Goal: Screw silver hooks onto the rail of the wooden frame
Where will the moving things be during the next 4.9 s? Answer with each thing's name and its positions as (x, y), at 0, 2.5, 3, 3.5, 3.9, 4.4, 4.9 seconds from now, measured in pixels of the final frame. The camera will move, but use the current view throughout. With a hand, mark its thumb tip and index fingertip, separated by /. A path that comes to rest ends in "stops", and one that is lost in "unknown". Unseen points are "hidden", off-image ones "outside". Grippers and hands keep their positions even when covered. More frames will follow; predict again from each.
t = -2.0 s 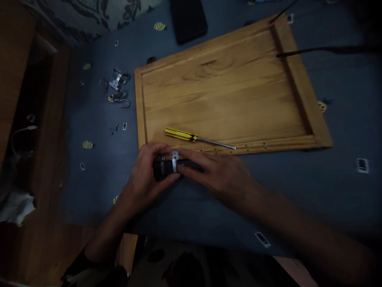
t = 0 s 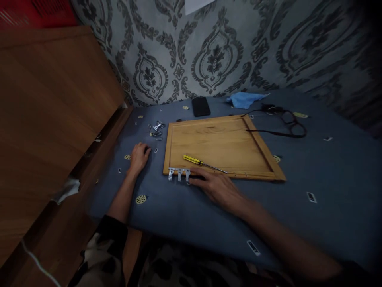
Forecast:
left hand: (150, 149)/(150, 150) (194, 171)/(190, 171) (194, 172)/(190, 172) (194, 172)/(193, 174) (189, 175)/(190, 166) (191, 183)/(188, 162) (192, 184)/(192, 170)

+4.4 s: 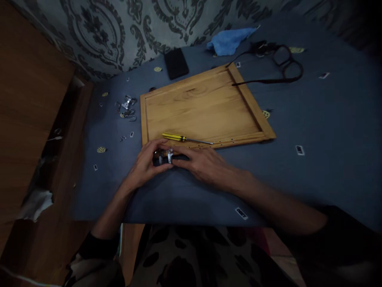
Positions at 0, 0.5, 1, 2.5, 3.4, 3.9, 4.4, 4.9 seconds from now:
yellow and black screwdriver: (183, 139) (183, 139) (179, 137) (192, 134) (169, 136) (160, 134) (160, 133) (175, 137)
left hand: (174, 165)/(168, 141) (175, 166)/(173, 149) (175, 165)/(173, 152) (175, 166)/(171, 150) (175, 165)/(170, 152) (175, 165)/(171, 151) (175, 164)/(170, 153) (178, 166)/(172, 149)
right hand: (180, 164)/(169, 164) (186, 145)/(174, 139) (185, 138)/(177, 135) (179, 136)/(196, 130) (163, 140)/(174, 139) (153, 140)/(171, 141) (148, 140)/(154, 132) (163, 143)/(164, 135)

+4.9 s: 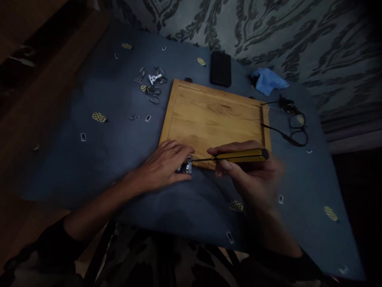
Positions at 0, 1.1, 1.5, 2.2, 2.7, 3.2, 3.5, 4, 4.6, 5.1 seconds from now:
yellow and black screwdriver: (230, 157) (220, 154) (231, 156) (234, 158) (229, 155) (226, 156) (224, 153) (225, 156) (224, 156) (223, 162)
right hand: (216, 158)/(221, 151) (219, 162)/(212, 156) (227, 162)/(226, 158) (228, 165)/(228, 159) (228, 165)/(214, 154) (223, 165)/(212, 152) (221, 163)/(211, 151) (220, 164)/(220, 160) (219, 165)/(220, 158) (217, 170)/(219, 164)

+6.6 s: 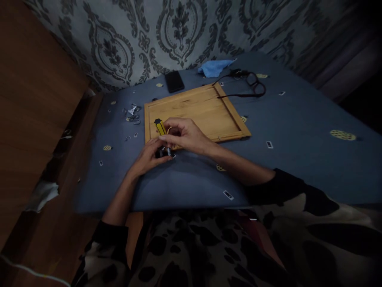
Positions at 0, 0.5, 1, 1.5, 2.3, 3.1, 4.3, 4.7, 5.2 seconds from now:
yellow and black screwdriver: (163, 132) (162, 134) (162, 131) (166, 131) (169, 125) (170, 125) (170, 122) (170, 124) (167, 129)
right hand: (159, 139)/(162, 136) (159, 140)/(163, 135) (158, 138)/(164, 134) (158, 138)/(168, 132) (160, 130)/(172, 128) (160, 129)/(172, 129) (162, 127)/(173, 130) (162, 128)/(171, 131) (162, 134)/(169, 131)

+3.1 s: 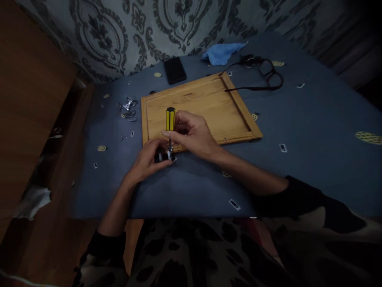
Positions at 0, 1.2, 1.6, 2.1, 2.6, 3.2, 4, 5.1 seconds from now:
yellow and black screwdriver: (170, 128) (171, 124) (170, 127) (167, 131) (166, 131) (167, 129) (160, 136) (169, 131)
right hand: (158, 134)/(173, 131) (161, 131)/(173, 133) (160, 133)/(172, 133) (161, 138)/(170, 134) (157, 137)/(167, 136) (157, 135)/(170, 133) (152, 142)/(164, 139) (159, 137)/(172, 135)

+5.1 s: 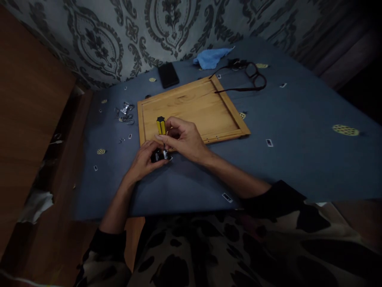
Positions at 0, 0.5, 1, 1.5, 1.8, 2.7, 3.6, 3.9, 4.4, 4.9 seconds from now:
right hand: (153, 137)/(166, 135) (155, 142)/(161, 141) (153, 133)/(168, 132) (155, 136)/(167, 136) (154, 139)/(166, 139) (153, 139)/(167, 141) (155, 139)/(169, 140) (156, 142)/(161, 142) (152, 141)/(170, 142) (159, 137)/(171, 140)

